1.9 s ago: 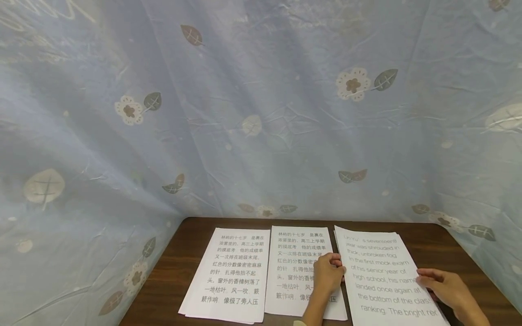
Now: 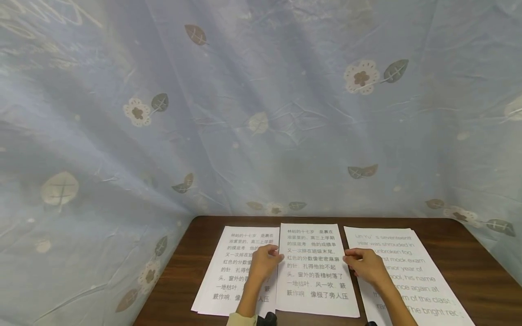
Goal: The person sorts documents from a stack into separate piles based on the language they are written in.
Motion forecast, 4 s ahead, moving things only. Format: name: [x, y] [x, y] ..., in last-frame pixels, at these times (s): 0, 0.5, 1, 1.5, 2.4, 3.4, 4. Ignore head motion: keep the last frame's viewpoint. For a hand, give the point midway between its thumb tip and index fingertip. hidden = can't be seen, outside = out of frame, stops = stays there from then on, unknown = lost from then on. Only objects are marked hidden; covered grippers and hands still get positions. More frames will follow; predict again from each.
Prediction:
white sheet with Chinese text: [314, 266] [314, 266] [313, 265] [313, 262] [289, 260] [254, 263] [245, 266]
left hand: [280, 251] [282, 258] [281, 252] [281, 249] [258, 245] [224, 252] [216, 252]
right hand: [343, 254] [343, 260] [342, 258] [342, 253] [319, 251] [283, 256] [274, 259]

